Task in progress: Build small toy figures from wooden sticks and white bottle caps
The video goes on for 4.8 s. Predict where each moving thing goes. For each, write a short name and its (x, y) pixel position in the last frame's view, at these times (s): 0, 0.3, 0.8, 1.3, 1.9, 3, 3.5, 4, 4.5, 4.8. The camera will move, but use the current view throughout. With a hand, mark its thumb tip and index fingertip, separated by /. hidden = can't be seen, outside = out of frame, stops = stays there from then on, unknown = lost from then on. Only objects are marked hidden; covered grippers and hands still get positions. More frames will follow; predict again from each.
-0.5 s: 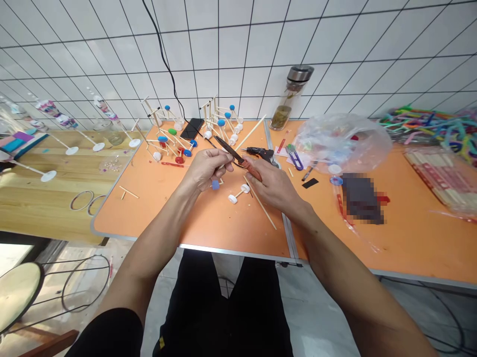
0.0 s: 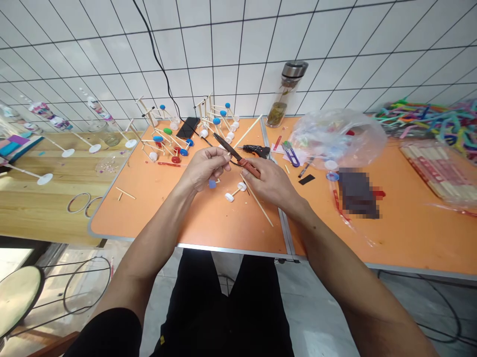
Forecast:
red-handled pliers: (241, 161) (241, 161) (243, 164) (242, 165) (247, 161) (249, 175) (216, 215) stops
short wooden stick: (247, 132) (249, 133) (251, 136) (249, 137) (252, 136) (206, 148) (204, 146) (224, 158) (239, 152) (234, 153)
short wooden stick: hidden hidden hidden hidden hidden (202, 149) (200, 147) (219, 160) (226, 160) (225, 159)
left hand: (237, 159)/(228, 160) (240, 158)/(229, 161) (243, 159)/(230, 163) (241, 161)/(229, 164) (240, 159)/(227, 163) (209, 131)/(207, 139) (196, 127)/(201, 126) (224, 140)/(224, 144) (232, 144)/(229, 147) (232, 142)/(229, 146)
right hand: (243, 171)/(239, 169) (244, 172)/(239, 167) (243, 172)/(242, 174) (242, 170)/(244, 178) (246, 167)/(248, 171) (250, 190)/(239, 195) (223, 224)/(227, 217) (230, 179)/(235, 178) (234, 171)/(239, 167) (234, 168)/(235, 171)

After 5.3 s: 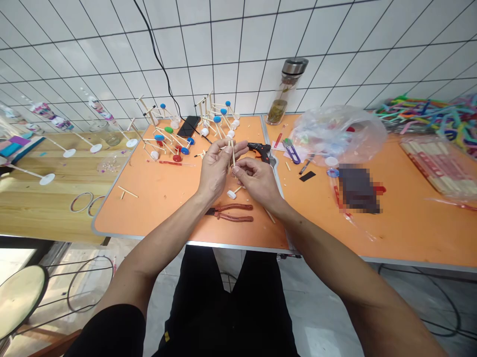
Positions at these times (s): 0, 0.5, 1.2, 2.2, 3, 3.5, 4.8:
short wooden stick: (233, 154) (233, 160) (234, 160) (234, 154) (243, 157) (248, 150) (255, 142)
short wooden stick: (229, 152) (230, 160) (232, 161) (233, 156) (242, 160) (248, 152) (254, 144)
left hand: (236, 142)/(232, 145) (236, 142)/(234, 144) (237, 144)/(231, 148) (234, 143)/(225, 147) (239, 145)/(232, 156) (233, 141)/(228, 152) (206, 123)/(217, 149)
right hand: (232, 168)/(232, 171) (229, 170)/(231, 175) (230, 167)/(235, 177) (239, 163)/(243, 168) (248, 161)/(254, 169) (246, 158)/(250, 154) (265, 143)/(267, 149)

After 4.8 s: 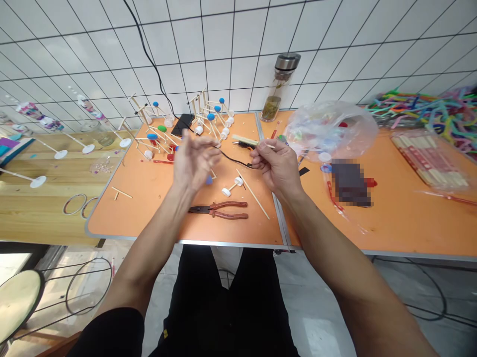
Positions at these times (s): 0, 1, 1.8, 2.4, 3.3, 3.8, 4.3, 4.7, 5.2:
red-handled pliers: (216, 210) (216, 210) (213, 214) (223, 172) (250, 150) (247, 154) (247, 154) (247, 154) (248, 158)
short wooden stick: (247, 140) (246, 160) (180, 159) (171, 155) (226, 152) (227, 160) (227, 165) (227, 168) (225, 172)
short wooden stick: (247, 142) (245, 162) (178, 159) (169, 155) (224, 151) (226, 159) (225, 164) (226, 167) (223, 171)
left hand: (196, 122)/(209, 147) (230, 171)/(232, 176) (187, 164)/(183, 166) (182, 159)/(178, 162) (236, 158)/(229, 160) (233, 163)/(232, 163) (232, 167)/(233, 167) (231, 170)/(233, 170) (229, 174)/(231, 173)
right hand: (256, 140)/(259, 146) (236, 164)/(240, 165) (221, 214)/(219, 213) (230, 182)/(220, 179) (240, 158)/(240, 165) (240, 162)/(236, 158) (243, 163)/(234, 154) (246, 163)/(235, 157) (247, 164)/(237, 161)

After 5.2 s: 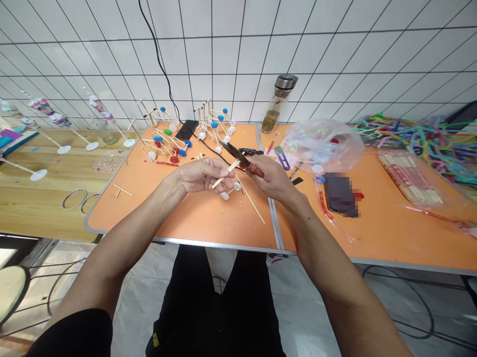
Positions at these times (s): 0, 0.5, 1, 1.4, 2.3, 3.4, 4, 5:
red-handled pliers: (247, 164) (249, 165) (249, 166) (247, 167) (245, 167) (311, 160) (287, 191) hidden
short wooden stick: (227, 175) (227, 176) (227, 177) (225, 175) (221, 176) (204, 178) (195, 180) (234, 156)
short wooden stick: (225, 174) (225, 175) (226, 176) (224, 174) (220, 175) (201, 177) (193, 180) (232, 156)
left hand: (230, 176)/(232, 177) (231, 178)/(232, 179) (232, 179)/(232, 179) (232, 178)/(230, 179) (228, 179)/(226, 180) (210, 177)/(210, 178) (201, 184)/(200, 179) (242, 155)/(238, 156)
right hand: (246, 170)/(238, 166) (242, 172)/(243, 171) (242, 172)/(243, 173) (245, 173)/(237, 168) (238, 173)/(251, 177) (295, 156)/(292, 161) (284, 194)/(293, 194) (234, 146)/(237, 146)

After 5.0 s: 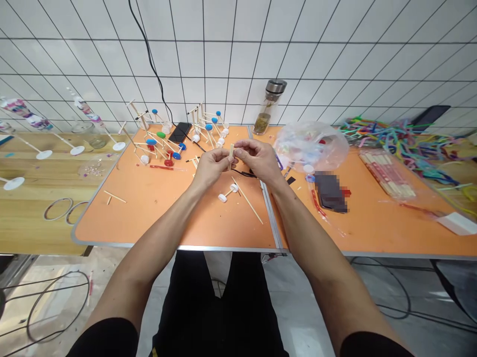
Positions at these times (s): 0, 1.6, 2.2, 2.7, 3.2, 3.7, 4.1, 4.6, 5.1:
short wooden stick: (231, 159) (241, 158) (242, 157) (247, 157) (242, 163) (237, 157) (234, 162) stops
short wooden stick: (230, 159) (240, 157) (241, 156) (245, 157) (241, 163) (234, 158) (232, 163) stops
stick frame with blue cap: (197, 163) (197, 163) (197, 163) (197, 163) (203, 176) (207, 177) (220, 175) (219, 168) (215, 168)
left hand: (239, 157)/(235, 158) (204, 137)/(203, 138) (235, 168)/(239, 172) (210, 143)/(212, 144) (196, 167)/(199, 161) (203, 165)/(203, 167) (212, 163)/(217, 163) (207, 152)/(209, 154) (218, 157)/(220, 150)
right hand: (232, 148)/(234, 148) (242, 156)/(241, 157) (238, 153)/(245, 154) (241, 150)/(249, 154) (233, 155)/(242, 160) (229, 157)/(235, 165) (219, 162)/(228, 168) (225, 162)/(237, 169) (223, 164)/(234, 172)

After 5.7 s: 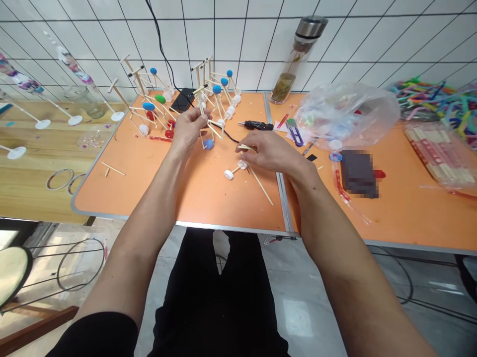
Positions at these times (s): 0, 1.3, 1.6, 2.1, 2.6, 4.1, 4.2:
short wooden stick: (244, 147) (247, 128) (244, 131) (239, 140) stops
short wooden stick: (243, 149) (243, 129) (237, 148) (233, 152) stops
left hand: (209, 115)/(209, 116) (215, 115)/(214, 116) (215, 117)/(217, 116) stops
right hand: (240, 156)/(239, 156) (239, 126)/(236, 140) (233, 131)/(233, 145) (225, 139)/(229, 152) stops

